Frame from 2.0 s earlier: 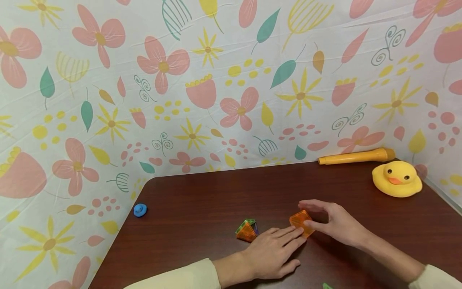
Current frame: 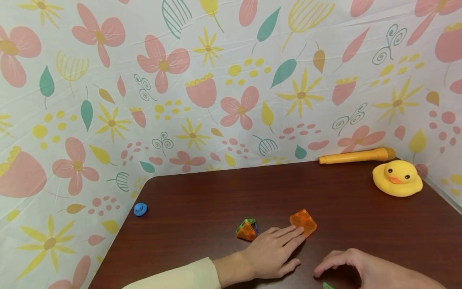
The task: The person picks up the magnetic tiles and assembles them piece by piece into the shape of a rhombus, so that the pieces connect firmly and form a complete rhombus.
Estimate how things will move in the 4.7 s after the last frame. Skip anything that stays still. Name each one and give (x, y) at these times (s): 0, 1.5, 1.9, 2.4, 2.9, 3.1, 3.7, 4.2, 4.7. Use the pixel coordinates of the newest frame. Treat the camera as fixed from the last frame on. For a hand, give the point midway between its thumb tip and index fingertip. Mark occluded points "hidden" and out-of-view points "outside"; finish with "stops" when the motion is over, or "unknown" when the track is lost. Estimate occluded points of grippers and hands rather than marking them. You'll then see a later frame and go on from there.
green magnetic triangle tile: (328, 286) (329, 283) (328, 279) (325, 277) (322, 272) (322, 270) (320, 259) (318, 242) (313, 235)
right hand: (336, 281) (334, 280) (330, 275) (327, 272) (330, 266) (330, 265) (331, 258) (329, 239) (324, 233)

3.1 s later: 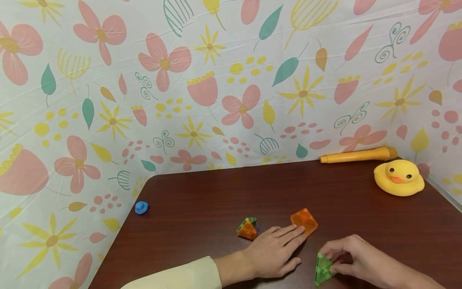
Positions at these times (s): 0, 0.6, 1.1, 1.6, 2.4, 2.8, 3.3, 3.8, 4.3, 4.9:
green magnetic triangle tile: (323, 269) (321, 258) (319, 241) (314, 235) (309, 233) stops
right hand: (331, 264) (332, 257) (330, 239) (325, 232) (319, 230) (319, 229) (317, 230) (317, 229) (316, 227) (316, 224)

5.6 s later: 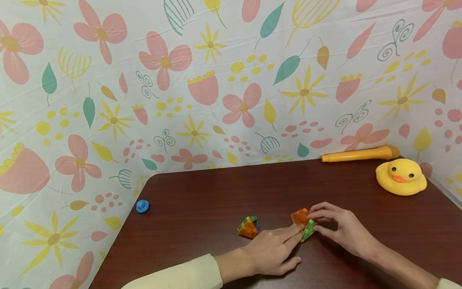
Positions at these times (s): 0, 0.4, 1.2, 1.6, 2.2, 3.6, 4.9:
right hand: (317, 224) (317, 225) (318, 223) (316, 223) (308, 225) stops

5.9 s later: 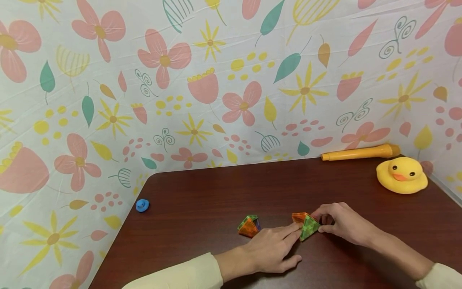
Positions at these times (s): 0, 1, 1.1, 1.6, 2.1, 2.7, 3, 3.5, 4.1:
left hand: (310, 244) (310, 244) (311, 245) (311, 244) (300, 234) (268, 216) (260, 222) (257, 224) (256, 226)
right hand: (321, 226) (322, 227) (322, 227) (321, 227) (317, 227) (307, 223) (305, 221) (306, 222) (310, 224)

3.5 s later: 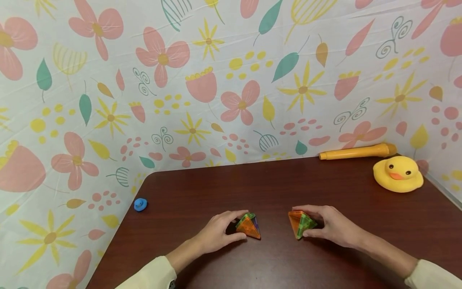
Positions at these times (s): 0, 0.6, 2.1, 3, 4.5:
orange magnetic triangle tiles: (295, 221) (295, 221) (278, 223) (277, 223) (280, 218)
green magnetic triangle tile: (305, 225) (305, 224) (287, 228) (286, 228) (282, 228)
orange, green and purple magnetic tile pyramid: (248, 226) (249, 225) (264, 227) stops
left hand: (255, 223) (255, 225) (269, 226) stops
right hand: (304, 221) (308, 222) (290, 224) (296, 226) (292, 226)

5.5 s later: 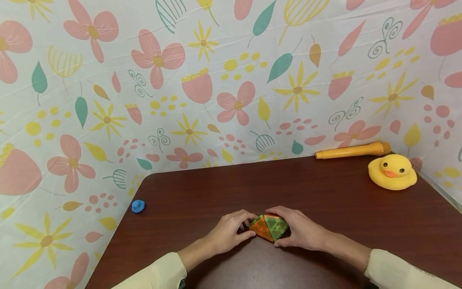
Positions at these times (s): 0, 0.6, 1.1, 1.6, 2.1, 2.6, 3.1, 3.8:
left hand: (265, 226) (265, 227) (265, 227) (265, 226) (267, 219) (271, 218) (271, 219) (263, 226)
right hand: (276, 227) (276, 227) (275, 227) (275, 227) (274, 227) (275, 226) (278, 222) (292, 220)

